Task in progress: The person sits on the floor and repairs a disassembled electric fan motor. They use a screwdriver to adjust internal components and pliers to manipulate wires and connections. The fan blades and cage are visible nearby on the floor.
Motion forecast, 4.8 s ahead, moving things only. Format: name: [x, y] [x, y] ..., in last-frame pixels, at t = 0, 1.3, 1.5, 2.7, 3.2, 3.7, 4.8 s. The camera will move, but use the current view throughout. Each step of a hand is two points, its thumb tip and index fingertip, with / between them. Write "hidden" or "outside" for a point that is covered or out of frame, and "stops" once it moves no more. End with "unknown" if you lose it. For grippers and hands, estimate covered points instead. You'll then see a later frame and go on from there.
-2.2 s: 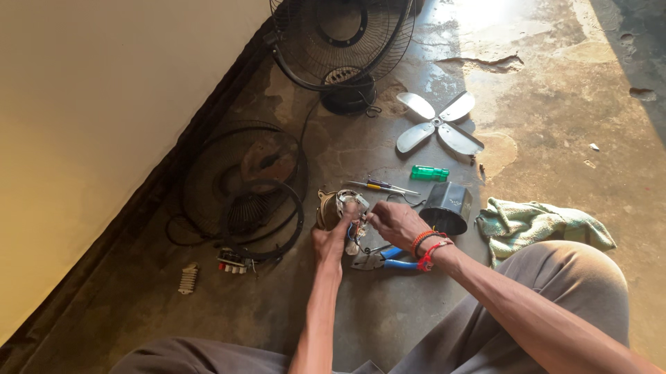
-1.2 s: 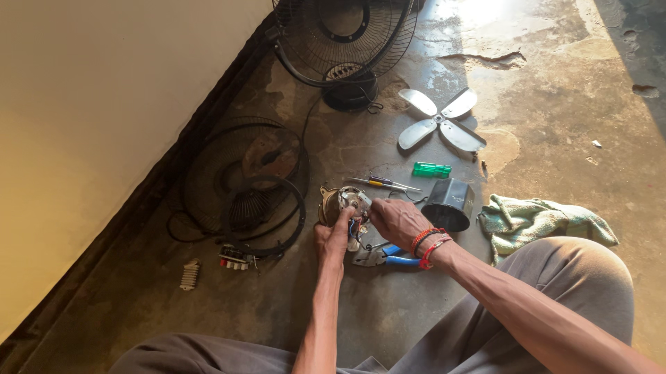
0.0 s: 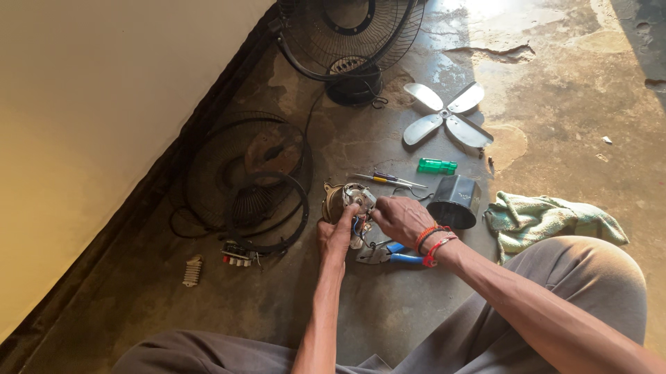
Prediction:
blue-handled pliers: [391, 253] [391, 253] [391, 253] [391, 253] [391, 253] [391, 253] [424, 199]
right hand: [373, 211]/[384, 213] [375, 217]/[377, 210] [375, 215]/[380, 212] [372, 204]/[377, 209] [374, 210]/[386, 215] [375, 213]/[384, 218] [436, 207]/[441, 207]

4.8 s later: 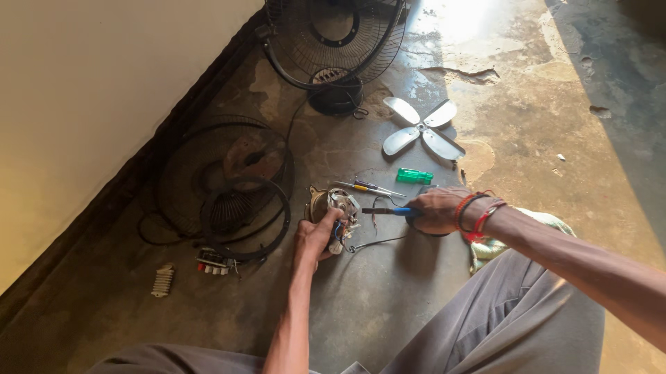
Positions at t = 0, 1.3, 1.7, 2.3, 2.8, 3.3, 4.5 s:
blue-handled pliers: [403, 211] [398, 224] [396, 216] stops
left hand: [340, 212]/[341, 228] [344, 210]/[336, 234] [350, 211]/[318, 225] stops
right hand: [412, 220]/[416, 219] [409, 238]/[398, 227] [409, 218]/[411, 215] [413, 223]/[411, 213] [414, 208]/[399, 193] [412, 223]/[411, 209] [414, 215]/[400, 195]

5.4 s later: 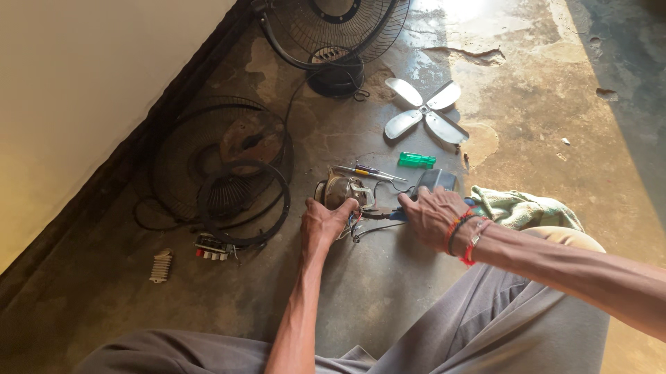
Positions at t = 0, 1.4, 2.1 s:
metal fan motor with wires: [343, 195] [344, 197] [323, 189]
blue-handled pliers: [402, 214] [400, 197] [385, 191]
left hand: [355, 203]/[315, 207] [357, 209]/[320, 178] [336, 198]/[301, 170]
right hand: [410, 212]/[412, 202] [420, 209]/[419, 188] [386, 199]/[393, 210]

